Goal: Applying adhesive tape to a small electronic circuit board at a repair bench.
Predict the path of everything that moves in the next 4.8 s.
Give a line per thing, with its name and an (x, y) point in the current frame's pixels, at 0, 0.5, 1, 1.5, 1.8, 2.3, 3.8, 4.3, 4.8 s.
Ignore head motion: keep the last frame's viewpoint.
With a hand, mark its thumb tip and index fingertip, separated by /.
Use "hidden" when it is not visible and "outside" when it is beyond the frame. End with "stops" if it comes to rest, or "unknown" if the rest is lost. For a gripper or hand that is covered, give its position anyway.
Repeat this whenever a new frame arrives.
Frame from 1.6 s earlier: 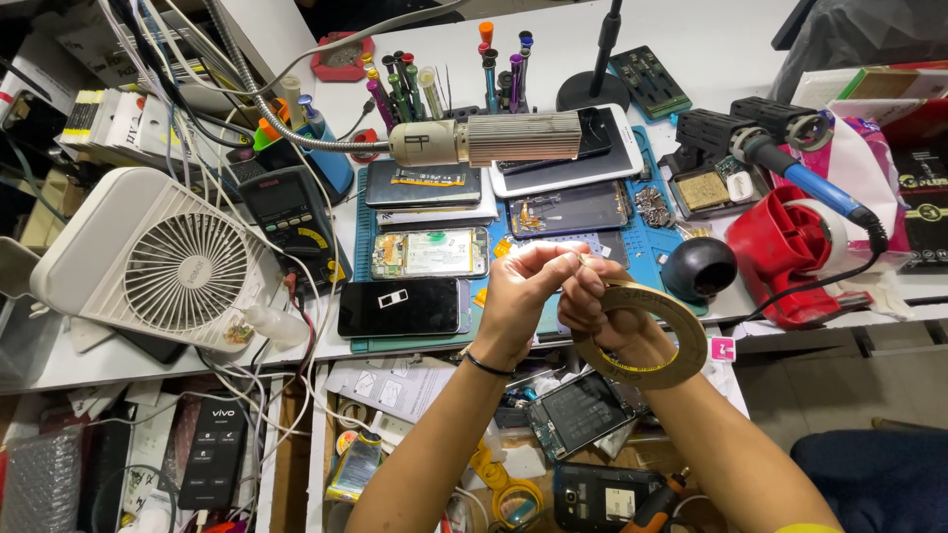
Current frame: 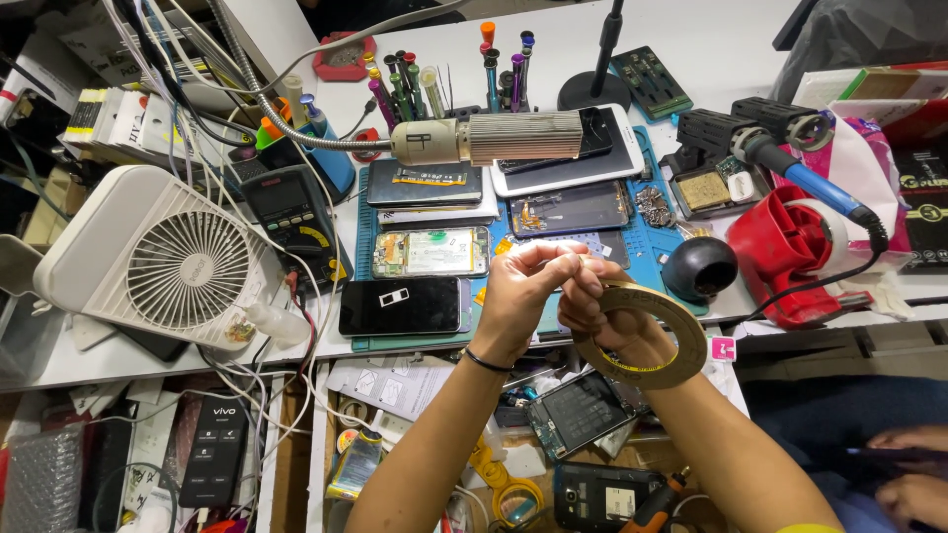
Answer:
roll of thin tan adhesive tape: (640, 335) (638, 337) (636, 344) (641, 400) (626, 509) outside outside stops
left hand: (572, 260)/(578, 249) (571, 262)/(577, 254) (580, 268)/(585, 263) (597, 336)/(593, 336) (571, 445)/(566, 455) (528, 508)/(527, 519) (535, 532)/outside outside outside
right hand: (594, 261)/(597, 291) (593, 262)/(594, 291) (594, 264)/(592, 297) (598, 317)/(602, 360) (574, 432)/(578, 482) (528, 482)/outside (545, 531)/outside outside outside

